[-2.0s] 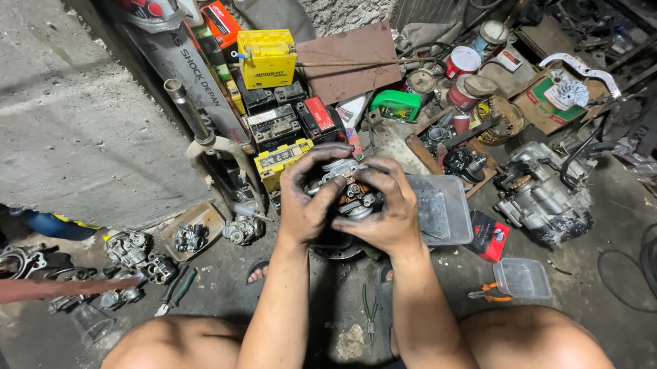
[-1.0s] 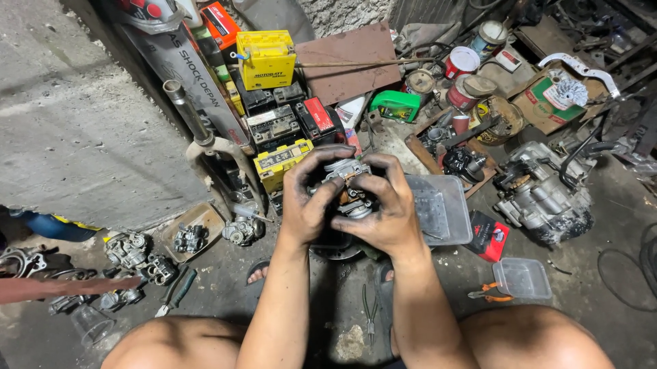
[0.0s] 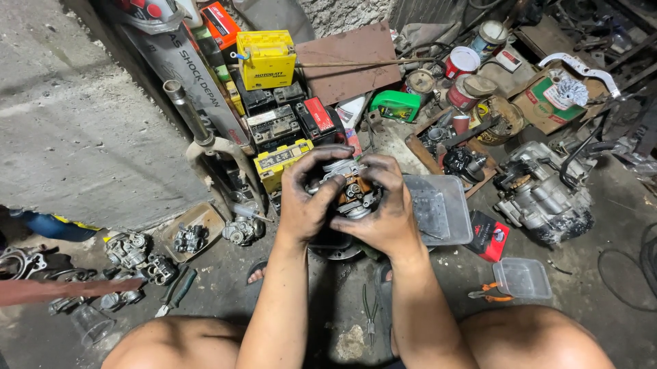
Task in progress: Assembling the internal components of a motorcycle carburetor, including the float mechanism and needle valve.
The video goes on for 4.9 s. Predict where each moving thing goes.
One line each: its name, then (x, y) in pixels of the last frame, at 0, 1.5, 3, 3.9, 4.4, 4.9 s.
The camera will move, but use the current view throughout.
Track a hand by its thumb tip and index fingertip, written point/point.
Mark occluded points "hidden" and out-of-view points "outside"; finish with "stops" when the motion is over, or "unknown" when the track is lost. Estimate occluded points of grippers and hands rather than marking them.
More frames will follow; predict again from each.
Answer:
silver carburetor with orange float: (349, 190) (362, 172) (344, 166) (365, 166) (356, 158) (361, 161)
left hand: (343, 180)/(347, 156) (347, 160)/(342, 144) (334, 154)/(327, 143) (339, 152)/(335, 143) (325, 159)/(326, 145) (350, 158)/(330, 146)
right hand: (320, 217)/(365, 176) (337, 200)/(384, 143) (382, 158)/(370, 152) (386, 158)/(385, 155) (379, 147)/(377, 145) (377, 153)/(378, 150)

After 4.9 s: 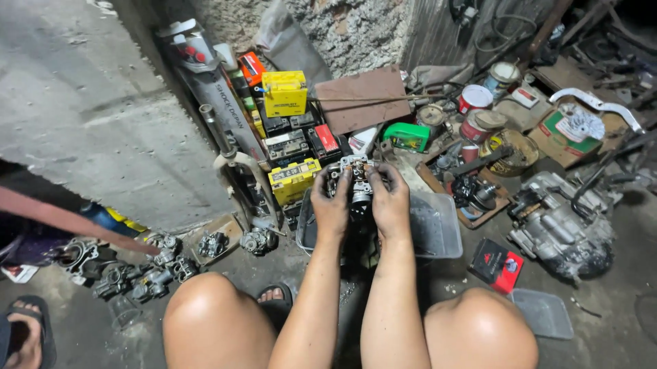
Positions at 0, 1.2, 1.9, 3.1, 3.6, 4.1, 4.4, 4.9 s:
silver carburetor with orange float: (357, 177) (337, 192) (339, 198) stops
left hand: (348, 174)/(334, 165) (321, 188)/(314, 184) (332, 189)/(325, 184) (345, 196)/(329, 191) (338, 192)/(325, 196) (339, 189)/(327, 194) stops
right hand: (369, 171)/(370, 168) (374, 240)/(372, 236) (375, 231)/(377, 229) (361, 191)/(366, 185) (352, 193)/(356, 185) (353, 192)/(358, 184) (354, 192)/(359, 184) (351, 187)/(352, 182)

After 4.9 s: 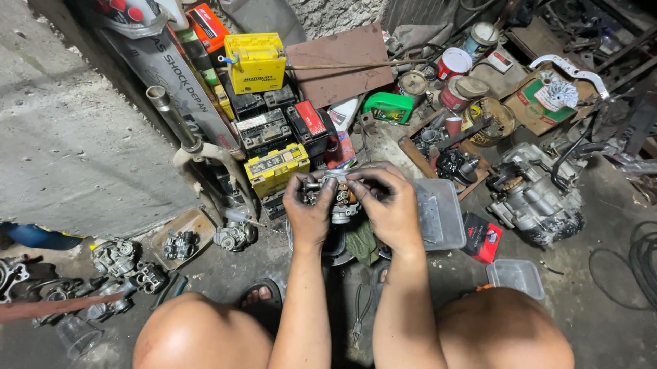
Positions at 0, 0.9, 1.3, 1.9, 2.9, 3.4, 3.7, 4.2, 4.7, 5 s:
orange and black handled screwdriver: hidden hidden hidden hidden (373, 207) (384, 187) (398, 174) (410, 169) (420, 182) (406, 185)
left hand: (334, 180)/(319, 187) (338, 180)/(320, 188) (342, 179)/(321, 188) (316, 172)/(304, 183) (329, 177)/(313, 187) (327, 177)/(312, 187) (326, 177)/(311, 187) (323, 179)/(308, 189) (331, 182)/(312, 191) (333, 181)/(314, 190)
right hand: (349, 182)/(350, 177) (355, 185)/(357, 179) (355, 182)/(357, 177) (377, 223)/(378, 220) (376, 215)/(372, 217) (375, 193)/(388, 192) (406, 168)/(409, 148) (399, 181)/(423, 154) (420, 194)/(446, 166) (406, 195)/(426, 166)

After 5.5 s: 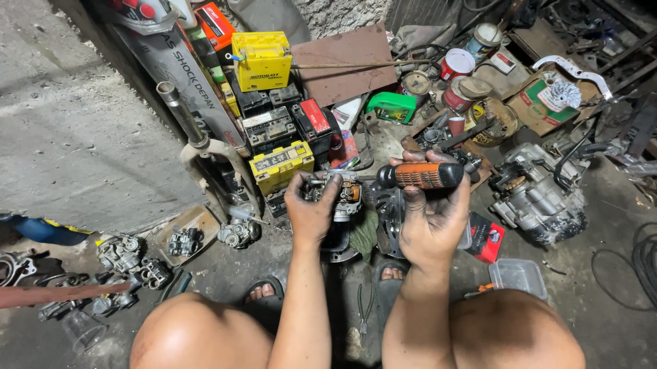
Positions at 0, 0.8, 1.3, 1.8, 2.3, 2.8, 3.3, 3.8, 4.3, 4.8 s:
orange and black handled screwdriver: (408, 175) (398, 181) (394, 176) (395, 179) (378, 170) (380, 154) (375, 152) (375, 149) (360, 145) (360, 146)
left hand: (340, 177)/(321, 186) (341, 179)/(323, 184) (341, 182)/(323, 183) (345, 184)/(325, 187) (336, 179)/(320, 187) (333, 174)/(321, 184) (334, 173)/(324, 182) (332, 172)/(321, 181) (329, 171)/(317, 180) (325, 171)/(314, 181)
right hand: (408, 184)/(429, 159) (407, 184)/(442, 166) (412, 180)/(428, 148) (427, 182)/(421, 143) (420, 165)/(393, 127) (419, 138)/(392, 110) (406, 137)/(368, 102) (416, 129)/(377, 118) (387, 130)/(357, 114) (390, 129)/(368, 112)

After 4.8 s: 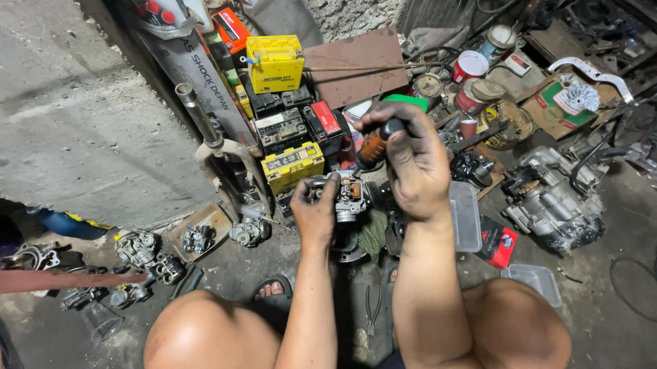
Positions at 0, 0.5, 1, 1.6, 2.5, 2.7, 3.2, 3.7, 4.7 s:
orange and black handled screwdriver: (372, 150) (374, 153) (373, 154) (375, 153) (370, 155) (373, 156) (383, 154) (417, 162) hidden
left hand: (336, 174)/(326, 183) (335, 174)/(324, 184) (337, 175)/(326, 184) (337, 176)/(325, 184) (342, 176)/(331, 185) (341, 175)/(330, 184) (338, 174)/(327, 183) (322, 171)/(314, 184) (332, 172)/(325, 183)
right hand: (401, 133)/(380, 117) (378, 146)/(375, 125) (370, 152)/(381, 128) (373, 147)/(392, 127) (374, 152)/(373, 131) (410, 136)/(371, 125) (418, 132)/(391, 126) (409, 160)/(415, 143) (397, 218)/(398, 203)

